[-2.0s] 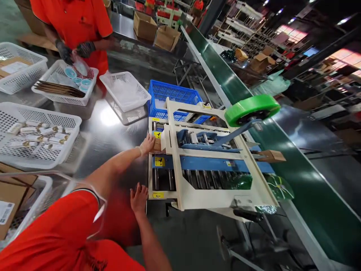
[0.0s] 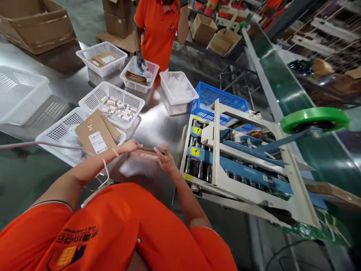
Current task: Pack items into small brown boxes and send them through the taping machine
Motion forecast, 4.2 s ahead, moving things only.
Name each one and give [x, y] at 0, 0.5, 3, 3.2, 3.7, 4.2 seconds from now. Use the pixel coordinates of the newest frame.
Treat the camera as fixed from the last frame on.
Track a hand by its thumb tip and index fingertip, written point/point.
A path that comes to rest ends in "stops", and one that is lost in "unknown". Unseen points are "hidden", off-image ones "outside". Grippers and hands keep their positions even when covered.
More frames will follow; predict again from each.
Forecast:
small brown cardboard box: [148, 152] [142, 160] [131, 159] [143, 154] [145, 154] [145, 159]
round item in plastic bag: hidden hidden [80, 130] [144, 126] [139, 153] hidden
left hand: [144, 146]/[136, 152] [151, 139]/[152, 136] [133, 161]/[139, 153] [137, 160]/[142, 147] [141, 163]/[142, 148] [143, 166]/[141, 165]
right hand: [156, 158]/[152, 150] [138, 161]/[133, 162] [91, 140]/[90, 129] [140, 138]/[146, 130] [133, 161]/[135, 158] [121, 121]/[123, 119]

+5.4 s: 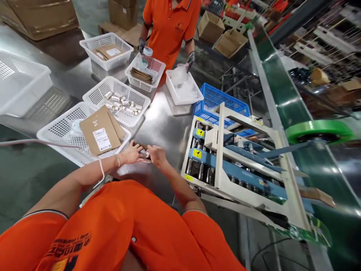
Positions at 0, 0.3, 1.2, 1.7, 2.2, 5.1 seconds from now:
small brown cardboard box: [144, 154] [144, 152] [143, 153] [160, 145] [203, 137] [320, 195]
small brown cardboard box: [99, 132] [99, 132] [99, 132] [99, 132] [99, 132] [155, 164]
left hand: [143, 159]/[145, 157] [144, 160]/[146, 152] [136, 151]/[137, 147] [142, 155]/[144, 140] [193, 145]/[197, 132] [147, 171]/[146, 168]
right hand: [151, 150]/[151, 151] [148, 155]/[145, 152] [147, 157]/[145, 149] [165, 157]/[170, 154] [166, 167]/[167, 163] [150, 163]/[147, 166]

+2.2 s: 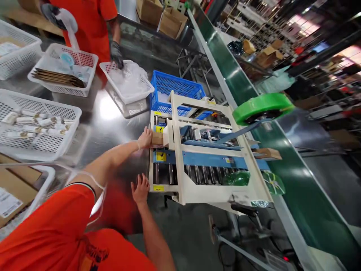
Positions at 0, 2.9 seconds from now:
small brown cardboard box: [157, 139] [272, 179]
small brown cardboard box: [12, 194] [94, 204]
left hand: [154, 147]/[155, 131] [89, 218]/[85, 215]
right hand: [132, 183]/[134, 176] [91, 203]/[90, 207]

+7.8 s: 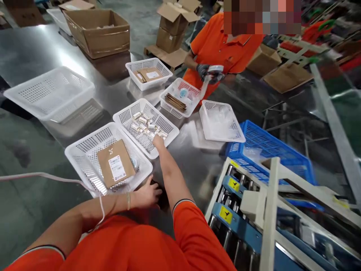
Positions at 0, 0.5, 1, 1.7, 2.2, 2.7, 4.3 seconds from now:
small brown cardboard box: [161, 196] [163, 197] [162, 214] [181, 228] [179, 232] [179, 227] [249, 206]
small white bottle with gold band: [153, 136] [173, 165] [156, 187] [172, 203] hidden hidden hidden
left hand: [158, 207]/[154, 204] [155, 204]/[152, 199] [151, 199]/[151, 195] [162, 209]/[161, 206] [163, 191]/[162, 189] [167, 202]/[163, 193] [228, 205]/[231, 188]
right hand: [146, 136]/[150, 135] [175, 164]/[175, 162] [158, 190]/[156, 191] [179, 211]/[181, 213] [167, 218]/[162, 208] [169, 205]/[170, 202] [174, 210]/[177, 205]

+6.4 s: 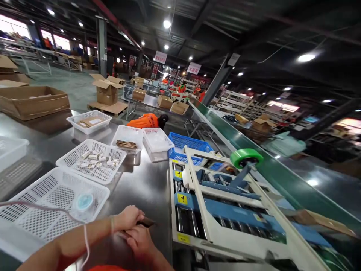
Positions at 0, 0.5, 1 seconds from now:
small brown cardboard box: [143, 224] [134, 227] [136, 225]
left hand: [146, 217]/[140, 223] [125, 221]/[127, 216] [133, 225]/[134, 216]
right hand: [124, 243]/[117, 238] [122, 231]/[119, 234] [142, 211]/[140, 205]

